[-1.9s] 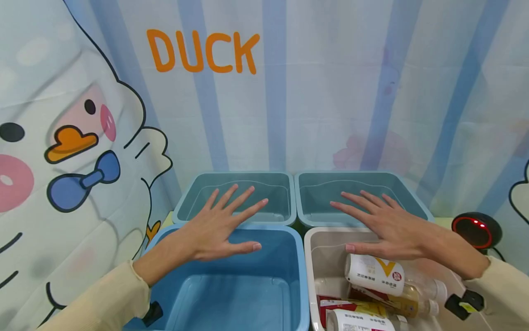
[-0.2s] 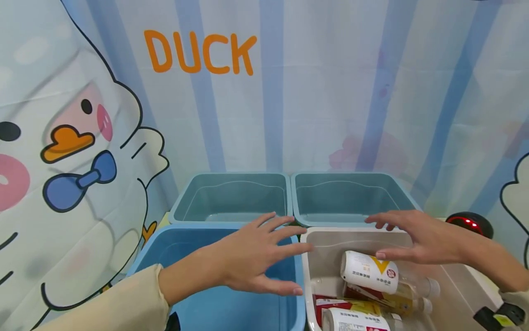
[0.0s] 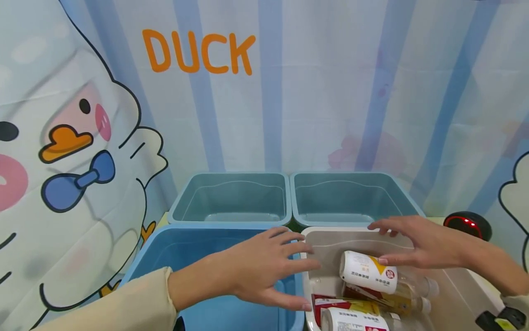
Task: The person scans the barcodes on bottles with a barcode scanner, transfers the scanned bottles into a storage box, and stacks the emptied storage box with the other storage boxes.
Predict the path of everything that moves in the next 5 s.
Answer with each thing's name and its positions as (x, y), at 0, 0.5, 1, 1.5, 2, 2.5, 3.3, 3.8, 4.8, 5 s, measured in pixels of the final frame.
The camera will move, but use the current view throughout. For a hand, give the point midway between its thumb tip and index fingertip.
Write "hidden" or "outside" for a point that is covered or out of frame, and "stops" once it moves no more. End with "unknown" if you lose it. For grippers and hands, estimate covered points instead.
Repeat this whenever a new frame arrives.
clear bottle with white label and yellow V: (386, 276) (386, 276) (386, 276) (386, 271) (385, 273) (388, 267) (392, 263) (398, 252) (413, 234) (412, 227)
left hand: (309, 274) (319, 309) (323, 322) (322, 320) (320, 324) stops
right hand: (364, 237) (367, 248) (374, 258) (385, 261) (387, 257) (387, 248) (386, 235) (386, 225) (389, 205) (391, 201)

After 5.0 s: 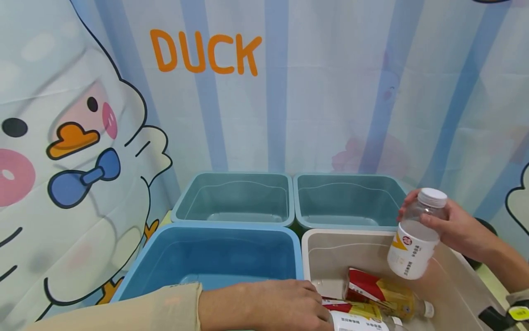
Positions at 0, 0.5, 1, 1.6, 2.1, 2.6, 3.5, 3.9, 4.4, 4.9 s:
clear bottle with white label and yellow V: (417, 235) (422, 226) (443, 208) (470, 203) (485, 207) (487, 219) (476, 232) (476, 231) (476, 227) (475, 219)
right hand: (396, 207) (399, 200) (419, 184) (443, 174) (459, 176) (463, 189) (457, 204) (457, 204) (453, 197) (448, 186)

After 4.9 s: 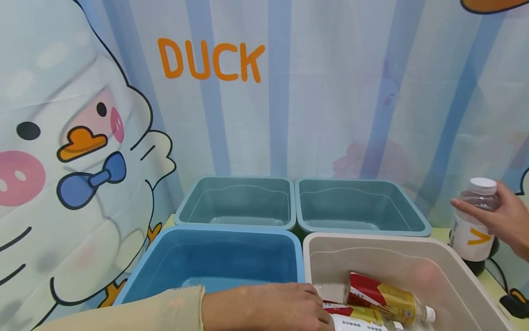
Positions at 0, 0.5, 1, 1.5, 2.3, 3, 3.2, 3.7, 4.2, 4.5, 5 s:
clear bottle with white label and yellow V: (475, 223) (463, 211) (435, 200) (396, 195) (351, 203) (353, 209) (335, 224) stops
right hand: (448, 190) (424, 185) (396, 182) (364, 184) (321, 197) (325, 201) (326, 199) (330, 203) (325, 221) (327, 244) (340, 288)

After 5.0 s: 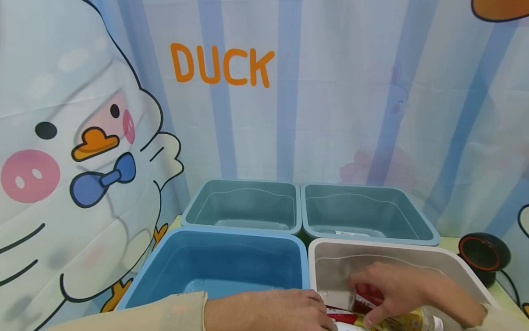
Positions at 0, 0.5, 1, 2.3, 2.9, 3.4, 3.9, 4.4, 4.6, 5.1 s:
clear bottle with white label and yellow V: (352, 329) (352, 329) (348, 327) (371, 321) (371, 312) (371, 300) (369, 286) (384, 278) (393, 272) (399, 265)
right hand: (346, 295) (356, 313) (362, 328) (362, 308) (361, 297) (365, 278) (368, 267) (372, 244) (374, 238) (379, 224)

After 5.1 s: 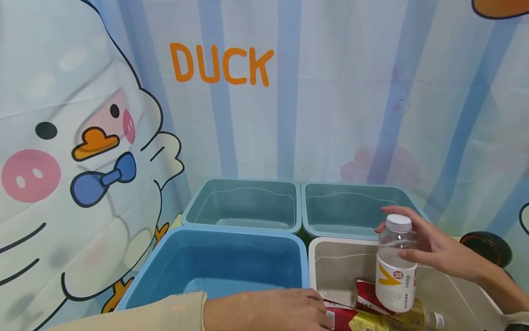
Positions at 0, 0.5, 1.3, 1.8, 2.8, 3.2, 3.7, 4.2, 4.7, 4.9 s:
clear bottle with white label and yellow V: (397, 264) (406, 262) (429, 240) (450, 229) (483, 216) (498, 216) (501, 223) (491, 235) (487, 241) (484, 243)
right hand: (379, 223) (384, 218) (402, 210) (421, 198) (461, 186) (473, 187) (471, 195) (466, 206) (463, 212) (460, 214)

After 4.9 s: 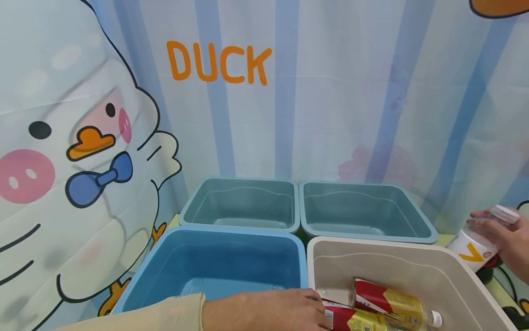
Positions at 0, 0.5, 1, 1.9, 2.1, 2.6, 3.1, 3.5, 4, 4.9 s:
clear bottle with white label and yellow V: (481, 241) (481, 240) (487, 233) (473, 209) (465, 204) (425, 194) (393, 191) (374, 190) (366, 203) (342, 227)
right hand: (457, 212) (456, 212) (466, 204) (441, 179) (430, 175) (394, 173) (362, 174) (338, 182) (327, 202) (331, 204)

